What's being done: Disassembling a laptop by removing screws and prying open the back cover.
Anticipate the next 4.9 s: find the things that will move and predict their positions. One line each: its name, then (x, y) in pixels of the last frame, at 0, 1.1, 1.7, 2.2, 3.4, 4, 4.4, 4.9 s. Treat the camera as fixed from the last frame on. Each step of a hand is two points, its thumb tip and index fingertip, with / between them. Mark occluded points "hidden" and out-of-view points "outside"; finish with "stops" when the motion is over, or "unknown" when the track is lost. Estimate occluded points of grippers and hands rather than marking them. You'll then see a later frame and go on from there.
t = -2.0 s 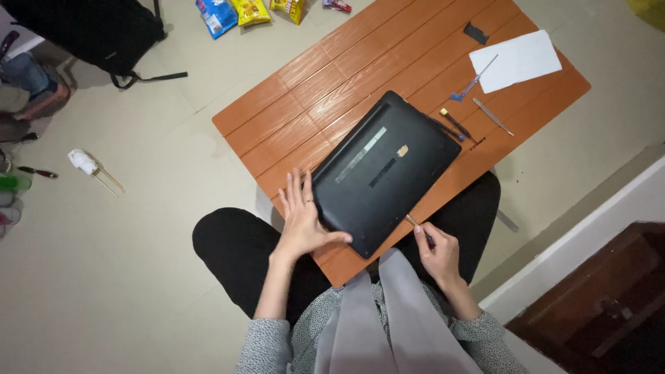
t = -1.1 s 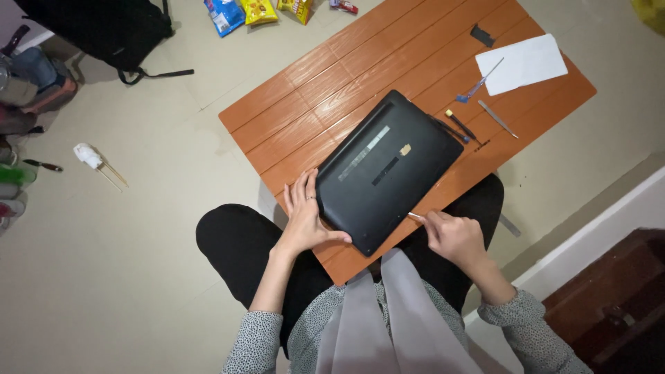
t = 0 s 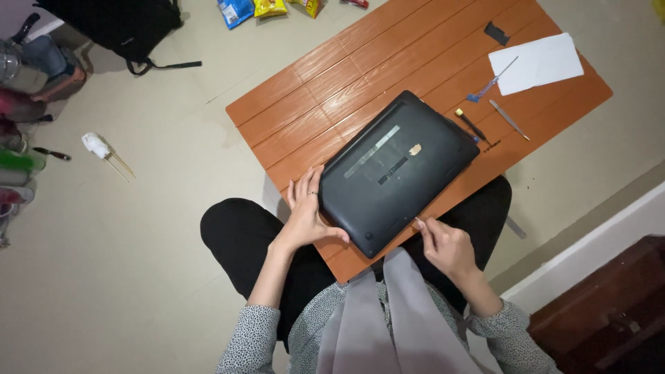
black laptop: (397, 172) (396, 167) (392, 166) (388, 162) (389, 161) (388, 161) (374, 156) (371, 158)
flathead screwdriver with clear purple handle: (425, 226) (426, 206) (425, 209) (432, 213) (416, 231) (412, 231) (425, 243) (451, 178)
left hand: (353, 245)/(322, 166) (365, 236)/(348, 173) (377, 239)/(354, 174) (400, 251)/(380, 184) (392, 241)/(386, 173) (388, 252)/(351, 180) (352, 246)/(333, 181) (354, 241)/(321, 182)
right hand: (419, 224)/(431, 240) (427, 206)/(429, 210) (433, 218)/(430, 215) (437, 221)/(438, 221) (410, 232)/(407, 221) (407, 232)/(404, 232) (421, 249)/(421, 240) (445, 197)/(452, 174)

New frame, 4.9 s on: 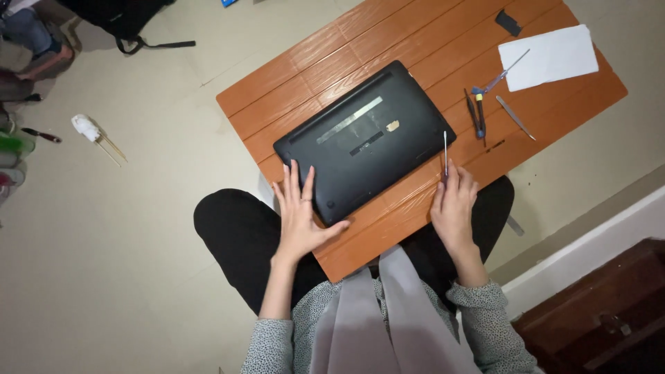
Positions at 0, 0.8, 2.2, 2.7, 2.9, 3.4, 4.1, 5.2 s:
black precision screwdriver with yellow cap: (481, 115) (481, 115) (481, 115) (481, 115) (481, 115) (481, 115) (481, 115) (464, 108)
left hand: (347, 225)/(314, 165) (370, 198)/(368, 183) (369, 193)/(379, 171) (371, 190)/(366, 188) (372, 190)/(370, 187) (369, 187)/(372, 176) (369, 193)/(367, 178) (326, 184)/(324, 177)
right hand: (440, 183)/(448, 159) (424, 194)/(425, 182) (393, 207)/(379, 189) (393, 215)/(375, 188) (392, 215)/(375, 189) (393, 219)/(374, 192) (390, 219)/(373, 194) (463, 120)/(471, 112)

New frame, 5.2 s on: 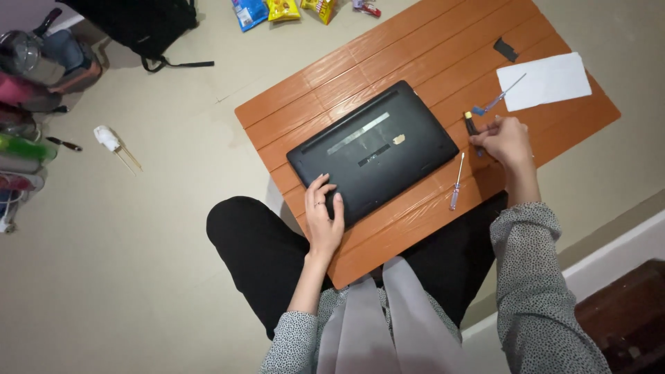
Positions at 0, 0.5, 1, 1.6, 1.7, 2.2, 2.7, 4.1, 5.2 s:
black precision screwdriver with yellow cap: (473, 130) (500, 134) (402, 215) (401, 213) (401, 213) (388, 213) (390, 214) (398, 203) (393, 203)
left hand: (338, 194)/(336, 188) (322, 194)/(322, 187) (314, 197)/(320, 193) (317, 197)/(324, 195) (318, 198)/(325, 195) (378, 212)/(379, 202) (377, 206)/(375, 185) (381, 203)/(376, 185) (384, 206)/(387, 199)
right hand: (471, 142)/(480, 135) (490, 136)/(509, 118) (390, 206)/(392, 204) (389, 207)/(389, 204) (389, 207)/(388, 205) (384, 207)/(390, 205) (381, 210)/(387, 205) (393, 204)/(394, 203) (397, 203)/(390, 194)

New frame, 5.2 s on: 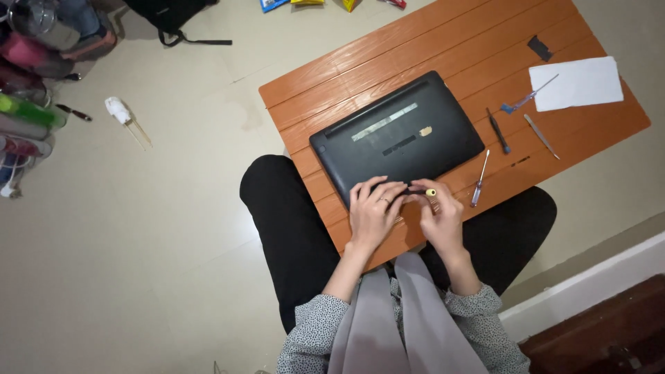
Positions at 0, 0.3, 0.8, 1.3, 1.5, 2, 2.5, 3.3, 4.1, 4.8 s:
black precision screwdriver with yellow cap: (419, 192) (421, 194) (418, 190) (427, 193) (425, 195) (418, 192) (428, 179) (444, 185) (435, 192) (425, 200)
right hand: (418, 194)/(413, 184) (407, 196)/(410, 193) (411, 195)/(410, 189) (423, 194)/(417, 182) (422, 195)/(415, 184) (414, 194)/(412, 187) (416, 187)/(423, 176) (433, 185)/(442, 180) (421, 191)/(430, 188) (414, 197)/(420, 195)

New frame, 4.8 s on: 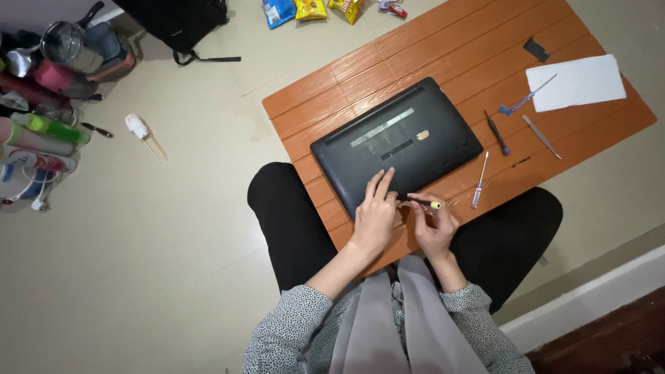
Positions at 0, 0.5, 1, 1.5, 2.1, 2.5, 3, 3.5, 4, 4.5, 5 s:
black precision screwdriver with yellow cap: (423, 203) (421, 206) (421, 214) (423, 217) (429, 210) (462, 205) (464, 203) (466, 203) (466, 204) (466, 203) (458, 203)
left hand: (398, 202)/(393, 194) (400, 204)/(395, 197) (395, 205)/(393, 198) (392, 197)/(393, 186) (393, 194)/(398, 184) (388, 200)/(399, 186) (395, 196)/(404, 188) (388, 197)/(403, 187) (390, 198)/(404, 186) (393, 196)/(401, 185) (392, 195)/(391, 183)
right hand: (412, 199)/(417, 198) (415, 202)/(412, 199) (413, 211)/(413, 206) (414, 210)/(414, 208) (419, 205)/(422, 203) (457, 202)/(462, 201) (458, 202)/(465, 200) (461, 202)/(467, 200) (461, 202)/(468, 200) (461, 201)/(468, 199) (454, 201)/(459, 199)

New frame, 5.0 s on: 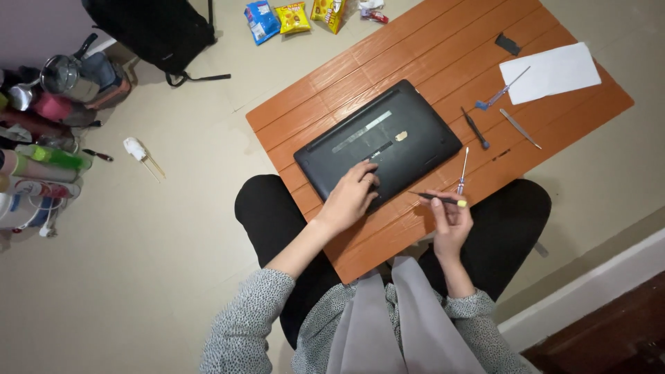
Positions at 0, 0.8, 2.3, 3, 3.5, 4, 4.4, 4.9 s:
black precision screwdriver with yellow cap: (441, 198) (404, 204) (377, 199) (390, 211) (387, 209) (380, 193) (377, 191) (375, 197)
left hand: (375, 196)/(373, 184) (374, 206)/(376, 200) (369, 209)/(366, 200) (370, 209)/(364, 196) stops
right hand: (437, 197)/(442, 195) (401, 205)/(392, 204) (385, 201)/(389, 200) (395, 216)/(385, 205) (393, 211)/(383, 203) (385, 204)/(391, 200) (387, 202)/(389, 196) (381, 196)/(385, 194)

